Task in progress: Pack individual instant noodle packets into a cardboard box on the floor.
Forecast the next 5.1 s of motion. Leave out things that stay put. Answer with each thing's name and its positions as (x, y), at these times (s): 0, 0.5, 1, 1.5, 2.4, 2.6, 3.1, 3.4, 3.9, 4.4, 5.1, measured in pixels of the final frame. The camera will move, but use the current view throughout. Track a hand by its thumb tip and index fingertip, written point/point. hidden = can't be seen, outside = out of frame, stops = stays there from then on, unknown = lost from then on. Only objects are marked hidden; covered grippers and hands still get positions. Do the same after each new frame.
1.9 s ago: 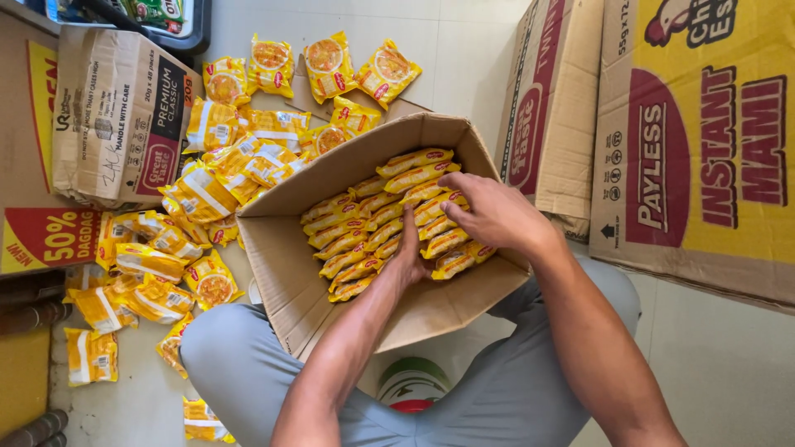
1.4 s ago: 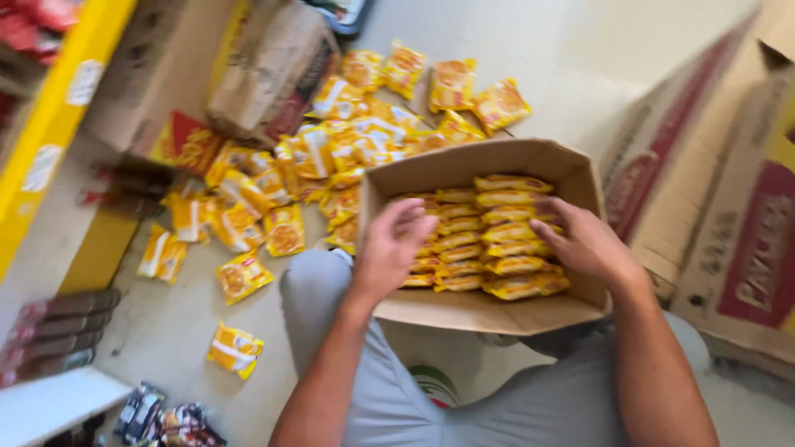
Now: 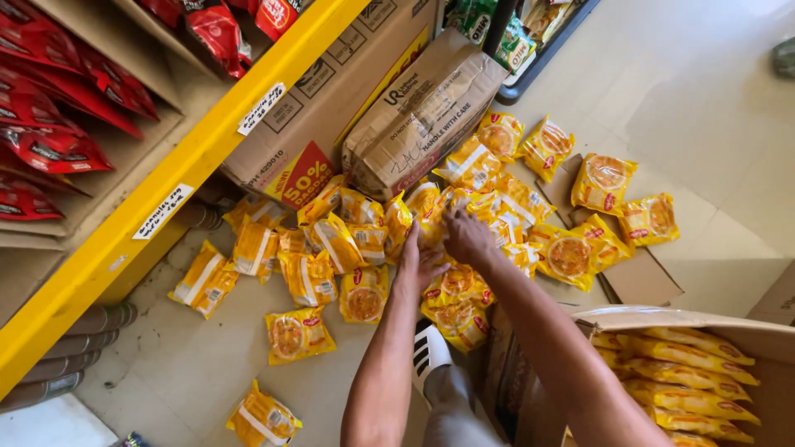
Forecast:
yellow instant noodle packet: (426, 215) (418, 223) (650, 355) (748, 397) (752, 382) (754, 382) (778, 375) (777, 373) (776, 379) (737, 397) (726, 402)
left hand: (413, 225)/(427, 238) (412, 233)/(405, 220) (659, 368)/(672, 314) (712, 345)/(706, 324) (680, 340)/(673, 327) (676, 346)/(672, 324) (692, 365)/(684, 346) (684, 359)/(679, 341) (689, 358)/(679, 335) (745, 404)/(732, 366) (736, 408)/(725, 368)
right hand: (448, 243)/(447, 207) (428, 267)/(425, 258) (697, 377)/(652, 319) outside/(761, 384) outside/(782, 374) outside/(787, 373) outside outside outside outside/(785, 372) outside

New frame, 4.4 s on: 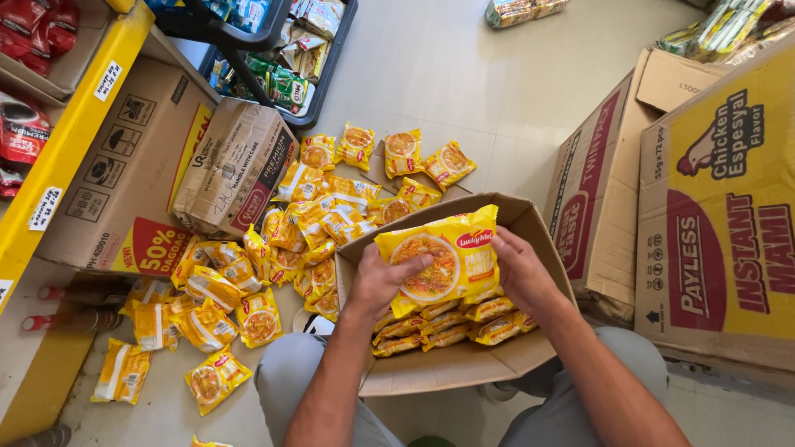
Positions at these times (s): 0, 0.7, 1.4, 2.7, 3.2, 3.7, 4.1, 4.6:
yellow instant noodle packet: (439, 260) (441, 266) (412, 241) (429, 255) (430, 256) (431, 256) (435, 259) (441, 246)
left hand: (430, 261)/(427, 242) (430, 266)/(426, 246) (398, 243)/(394, 220) (415, 259)/(410, 233) (416, 258)/(412, 234) (417, 259)/(412, 235) (421, 265)/(418, 243) (427, 267)/(426, 223)
right hand: (489, 242)/(470, 230) (506, 225)/(497, 226) (480, 255)/(477, 246) (480, 255)/(464, 252) (481, 256)/(466, 254) (480, 257)/(468, 255) (471, 268)/(459, 244) (447, 259)/(444, 237)

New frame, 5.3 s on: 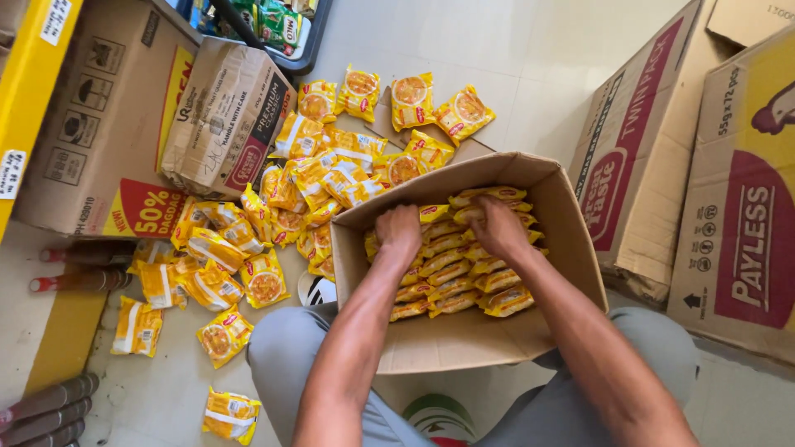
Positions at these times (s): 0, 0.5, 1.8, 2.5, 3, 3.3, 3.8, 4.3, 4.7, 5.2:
yellow instant noodle packet: (431, 215) (445, 207) (424, 212) stops
yellow instant noodle packet: hidden hidden hidden hidden (316, 241) (316, 241) (312, 239) (313, 222) (310, 219) (261, 229)
left hand: (407, 222)/(410, 220) (428, 208)/(430, 210) (434, 245)/(426, 232) (435, 243)/(428, 224) (447, 238)/(437, 207) (279, 195)/(265, 187) (306, 244)/(301, 237) (300, 233)/(296, 223) (297, 232)/(293, 227) (243, 265)/(241, 260)
right hand: (471, 217)/(476, 197) (461, 228)/(462, 208) (459, 235)/(459, 212) (458, 236)/(457, 213) (445, 215)/(446, 198) (333, 250)/(328, 238) (313, 226)/(327, 217) (311, 233)/(321, 221) (308, 229)/(318, 217) (281, 217)/(273, 222)

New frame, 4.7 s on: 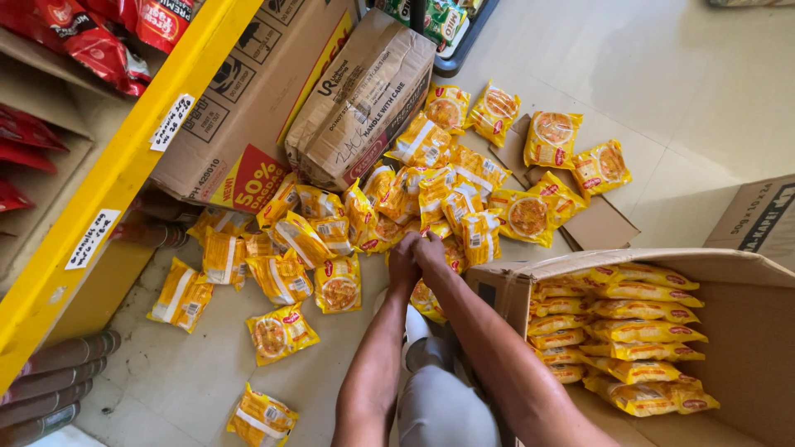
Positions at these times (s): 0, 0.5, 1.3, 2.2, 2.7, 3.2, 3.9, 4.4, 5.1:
yellow instant noodle packet: (425, 231) (397, 235) (635, 384) (672, 325) (682, 329) (660, 330) (662, 344) (675, 349) (671, 348)
left hand: (424, 247)/(420, 239) (394, 279)/(391, 272) (661, 412)/(650, 333) (644, 315)/(636, 295) (662, 323)/(653, 307) (629, 307)/(617, 321) (647, 316)/(628, 325) (653, 325)/(634, 351) (620, 306)/(619, 328)
right hand: (417, 241)/(425, 229) (411, 226)/(397, 227) (668, 427)/(636, 367) (750, 348)/(706, 328) (756, 347)/(714, 327) (764, 354)/(713, 333) (740, 365)/(711, 347) outside/(760, 334) (724, 383)/(707, 345)

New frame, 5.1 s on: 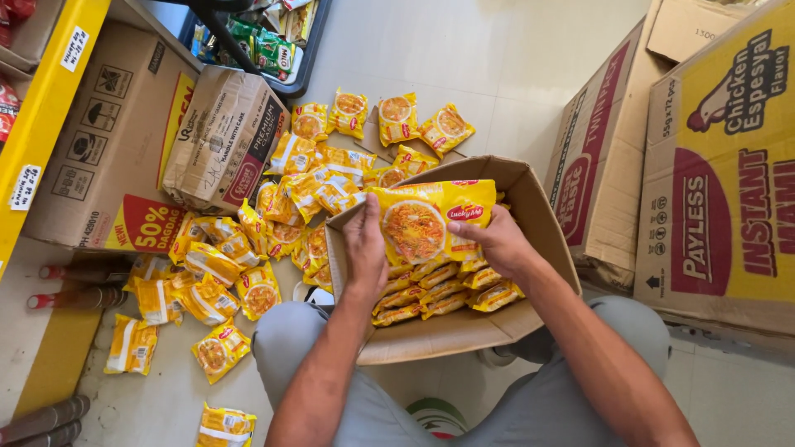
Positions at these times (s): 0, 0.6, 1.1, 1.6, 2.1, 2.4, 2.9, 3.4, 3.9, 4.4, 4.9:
left hand: (373, 201)/(386, 217) (421, 253)/(412, 227) (402, 240)/(398, 228) (421, 237)/(418, 219) (425, 230)/(427, 213) (421, 231)/(420, 214) (428, 235)/(424, 215) (427, 235)/(428, 215) (411, 229)/(415, 224) (411, 223)/(413, 226) (419, 221)/(421, 218)
right hand: (451, 226)/(446, 208) (434, 245)/(428, 218) (461, 204)/(463, 197) (454, 223)/(453, 210) (455, 221)/(453, 207) (454, 221)/(451, 206) (458, 220)/(455, 215) (463, 227)/(456, 207) stops

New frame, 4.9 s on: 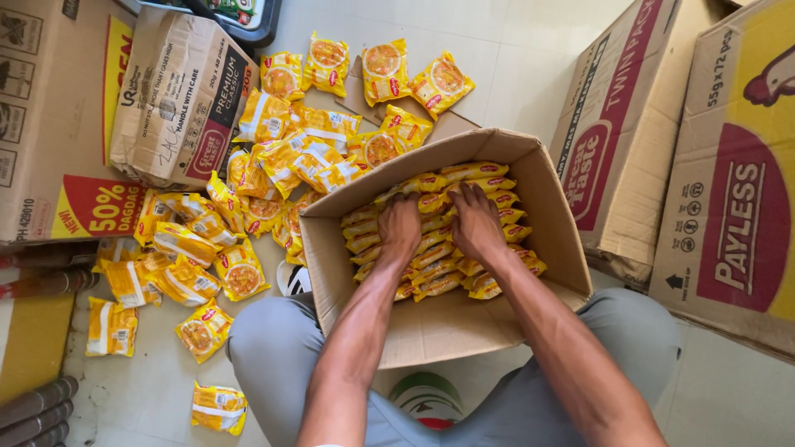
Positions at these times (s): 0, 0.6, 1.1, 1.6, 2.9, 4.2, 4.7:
yellow instant noodle packet: (429, 202) (424, 204) (425, 202) (410, 210) (412, 208) hidden (362, 253)
left hand: (412, 205)/(414, 200) (409, 216)/(411, 199) (415, 216)/(412, 195) (433, 252)/(425, 238) (437, 240)/(430, 224) (421, 236)/(410, 223) (238, 239)/(230, 235)
right hand: (456, 218)/(451, 191) (444, 236)/(437, 215) (441, 237)/(430, 213) (445, 248)/(437, 215) (442, 240)/(442, 205) (430, 214)/(435, 199) (265, 295)/(255, 281)

